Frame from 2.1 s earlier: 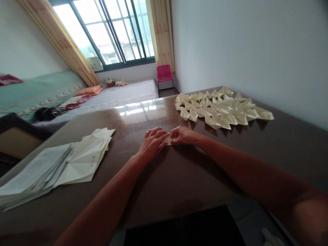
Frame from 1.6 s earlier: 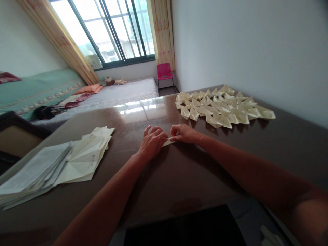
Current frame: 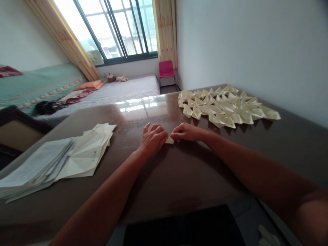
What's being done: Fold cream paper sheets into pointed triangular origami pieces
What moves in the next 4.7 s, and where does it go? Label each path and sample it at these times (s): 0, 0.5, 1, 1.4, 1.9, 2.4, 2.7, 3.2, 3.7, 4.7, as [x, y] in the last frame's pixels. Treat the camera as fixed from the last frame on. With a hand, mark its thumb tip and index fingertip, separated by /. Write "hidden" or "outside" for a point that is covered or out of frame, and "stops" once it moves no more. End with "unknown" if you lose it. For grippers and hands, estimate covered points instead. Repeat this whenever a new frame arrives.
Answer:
cream folded origami paper: [169, 139] [169, 141] [167, 141] [166, 139] [160, 146] [160, 147] [162, 131] [167, 135] [168, 137] [162, 140]
left hand: [168, 137]/[167, 139] [168, 137]/[168, 139] [165, 138]/[166, 139] [165, 137]/[165, 139] [164, 139]/[164, 140] [165, 140]/[164, 141] [152, 125]/[151, 123] [158, 139]/[156, 137] [156, 140]/[157, 138] [154, 141]/[157, 137]
right hand: [172, 138]/[172, 142] [171, 139]/[170, 140] [175, 141]/[169, 138] [170, 139]/[169, 140] [168, 138]/[167, 136] [167, 141]/[166, 142] [174, 130]/[174, 132] [177, 138]/[181, 141] [179, 138]/[183, 141] [164, 140]/[163, 140]

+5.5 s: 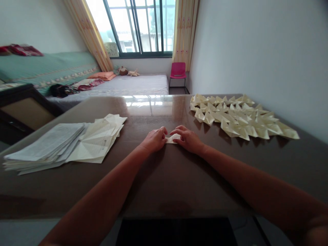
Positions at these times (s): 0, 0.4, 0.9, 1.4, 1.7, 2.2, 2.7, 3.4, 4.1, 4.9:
cream folded origami paper: [172, 139] [170, 140] [171, 142] [172, 139] [173, 138] [175, 138] [174, 128] [175, 125] [172, 127] [175, 134]
left hand: [166, 140]/[168, 135] [166, 142]/[168, 135] [169, 145]/[169, 142] [169, 137]/[171, 136] [168, 137]/[171, 137] [172, 137]/[170, 141] [167, 130]/[164, 135] [169, 123]/[164, 130] [174, 132]/[173, 116] [176, 140]/[177, 125]
right hand: [175, 140]/[171, 135] [173, 141]/[168, 136] [172, 144]/[172, 138] [175, 137]/[173, 135] [175, 136]/[176, 134] [175, 134]/[175, 133] [184, 129]/[187, 137] [183, 126]/[186, 134] [179, 131]/[180, 140] [177, 137]/[175, 128]

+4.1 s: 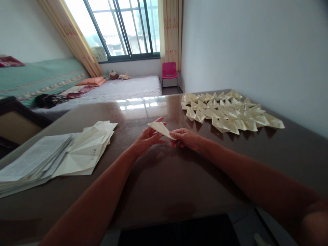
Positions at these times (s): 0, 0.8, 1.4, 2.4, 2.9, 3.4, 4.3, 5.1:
cream folded origami paper: [161, 129] [166, 136] [167, 138] [170, 143] stops
left hand: [164, 135]/[162, 118] [167, 142]/[168, 126] [160, 137]/[165, 130] [161, 146]/[165, 145] [170, 146]/[175, 139] [171, 153]/[173, 137] [166, 140]/[166, 142] [166, 143]/[169, 143]
right hand: [169, 133]/[171, 142] [167, 139]/[165, 130] [174, 137]/[172, 133] [181, 143]/[173, 144] [177, 144]/[173, 144] [179, 147]/[172, 144] [174, 138]/[176, 141] [174, 142]/[171, 141]

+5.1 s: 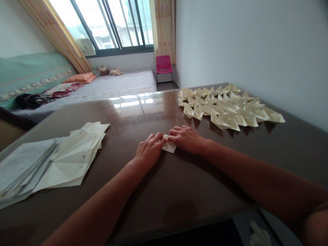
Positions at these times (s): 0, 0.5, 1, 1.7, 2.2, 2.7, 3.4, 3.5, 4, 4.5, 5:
cream folded origami paper: [169, 144] [169, 143] [169, 148] [163, 131] [165, 139] [166, 139] [167, 138] [165, 138] [166, 139] [165, 139] [167, 142]
left hand: [163, 145]/[166, 144] [158, 152]/[159, 152] [161, 149]/[163, 149] [163, 136]/[160, 134] [162, 144]/[164, 145] [160, 139]/[162, 135] [162, 144]/[167, 137] [158, 146]/[164, 139] [157, 147]/[160, 147] [164, 148]/[159, 142] [161, 149]/[162, 147]
right hand: [172, 142]/[169, 142] [179, 145]/[178, 147] [170, 145]/[174, 141] [167, 134]/[170, 127] [172, 142]/[171, 142] [170, 136]/[170, 135] [172, 141]/[168, 139] [175, 143]/[172, 140] [177, 140]/[176, 142] [170, 146]/[171, 142] [173, 144]/[173, 141]

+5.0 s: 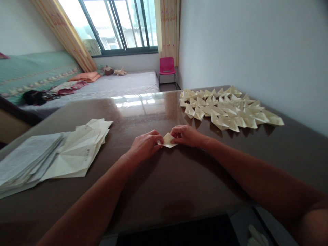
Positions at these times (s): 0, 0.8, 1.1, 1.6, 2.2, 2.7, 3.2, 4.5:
left hand: [162, 146]/[163, 145] [164, 133]/[163, 127] [164, 133]/[163, 128] [167, 134]/[167, 129] [168, 137]/[169, 126] [161, 138]/[161, 134] [156, 144]/[161, 144] [163, 141]/[162, 138]
right hand: [173, 142]/[173, 139] [170, 134]/[168, 133] [173, 127]/[172, 122] [165, 137]/[166, 136] [166, 140]/[165, 133] [171, 138]/[168, 134] [173, 142]/[168, 144] [173, 151]/[168, 150]

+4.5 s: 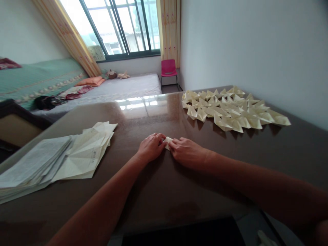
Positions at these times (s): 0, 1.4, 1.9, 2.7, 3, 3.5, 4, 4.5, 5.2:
cream folded origami paper: [168, 143] [169, 141] [170, 140] [169, 140] [170, 140] [167, 123] [165, 130] [163, 128] [169, 132]
left hand: [166, 143]/[165, 140] [169, 138]/[165, 141] [169, 135]/[169, 136] [168, 137]/[168, 137] [166, 136]/[166, 138] [152, 124]/[153, 126] [169, 134]/[163, 129] [162, 128]/[157, 128] [168, 133]/[168, 136]
right hand: [176, 153]/[172, 152] [170, 139]/[175, 141] [171, 135]/[173, 139] [171, 137]/[171, 137] [174, 136]/[175, 139] [180, 118]/[181, 120] [176, 125]/[177, 126] [178, 122]/[178, 123] [170, 132]/[175, 134]

